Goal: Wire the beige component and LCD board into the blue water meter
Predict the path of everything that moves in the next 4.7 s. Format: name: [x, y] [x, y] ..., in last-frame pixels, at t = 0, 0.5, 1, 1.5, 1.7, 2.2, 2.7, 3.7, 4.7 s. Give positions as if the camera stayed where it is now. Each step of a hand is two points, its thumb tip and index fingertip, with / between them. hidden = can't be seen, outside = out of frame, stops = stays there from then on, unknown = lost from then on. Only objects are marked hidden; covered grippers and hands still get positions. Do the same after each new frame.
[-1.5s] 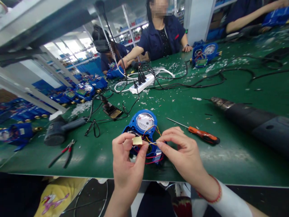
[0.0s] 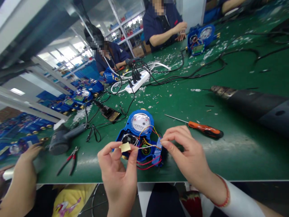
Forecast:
beige component with wires: [126, 147] [139, 142] [139, 144] [136, 143] [137, 144] [137, 147] [134, 147] [133, 140] [135, 141]
left hand: [135, 149]/[120, 145] [147, 151]/[136, 142] [147, 150]/[134, 143] [144, 148]/[132, 142] [145, 149]/[132, 143] [147, 152]/[133, 146] [144, 151]/[131, 146] [147, 151]/[130, 142] [147, 153]/[130, 143]
right hand: [163, 140]/[164, 146] [156, 146]/[155, 150] [157, 145]/[155, 150] [157, 148]/[155, 148] [157, 146]/[156, 150] [155, 147]/[157, 150] [158, 144]/[156, 146] [156, 147]/[155, 152] [152, 150]/[154, 155]

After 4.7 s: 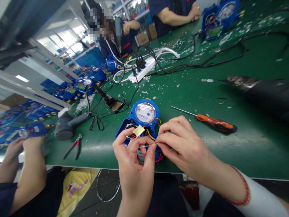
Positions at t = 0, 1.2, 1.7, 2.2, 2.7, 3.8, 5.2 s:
beige component with wires: [139, 131] [135, 133] [135, 130] [136, 132] [141, 131] [153, 130] [146, 136]
green LCD board in blue tray: [158, 152] [158, 152] [158, 152] [158, 152] [158, 152] [166, 146] [162, 147]
left hand: [151, 144]/[134, 133] [150, 143]/[132, 137] [149, 142]/[131, 132] [147, 142]/[132, 133] [155, 145]/[138, 129] [158, 146]/[152, 130] [158, 141]/[144, 137]
right hand: [158, 142]/[159, 147] [172, 131]/[170, 137] [184, 128]/[175, 126] [172, 126]/[171, 134] [164, 140]/[164, 145] [176, 134]/[180, 140] [166, 144]/[167, 146]

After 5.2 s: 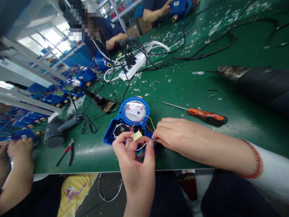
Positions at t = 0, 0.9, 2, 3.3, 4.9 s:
beige component with wires: [137, 136] [141, 136] [144, 130] [147, 133] hidden
left hand: [150, 140]/[134, 137] [150, 143]/[137, 135] [155, 140]/[141, 131] [155, 142]/[143, 131] unknown
right hand: [159, 142]/[160, 144] [157, 143]/[159, 145] [163, 138]/[160, 140] [158, 143]/[162, 149] unknown

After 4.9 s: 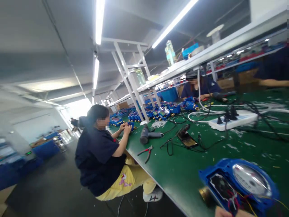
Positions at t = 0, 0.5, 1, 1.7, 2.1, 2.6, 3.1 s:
beige component with wires: hidden hidden outside [246, 216] [250, 208] [246, 202] [243, 200]

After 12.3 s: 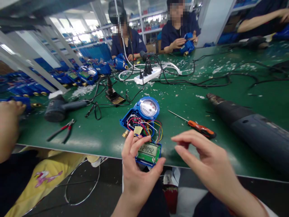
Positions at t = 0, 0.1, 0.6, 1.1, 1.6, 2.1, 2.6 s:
beige component with wires: [138, 130] [139, 130] [141, 131] [141, 131] [141, 131] [142, 131] [144, 133]
right hand: [193, 154]/[189, 149] [166, 140]/[162, 139] [156, 140]/[159, 144] [173, 120]/[178, 129] [155, 140]/[157, 144] [175, 121]/[179, 133] [161, 131]/[163, 137]

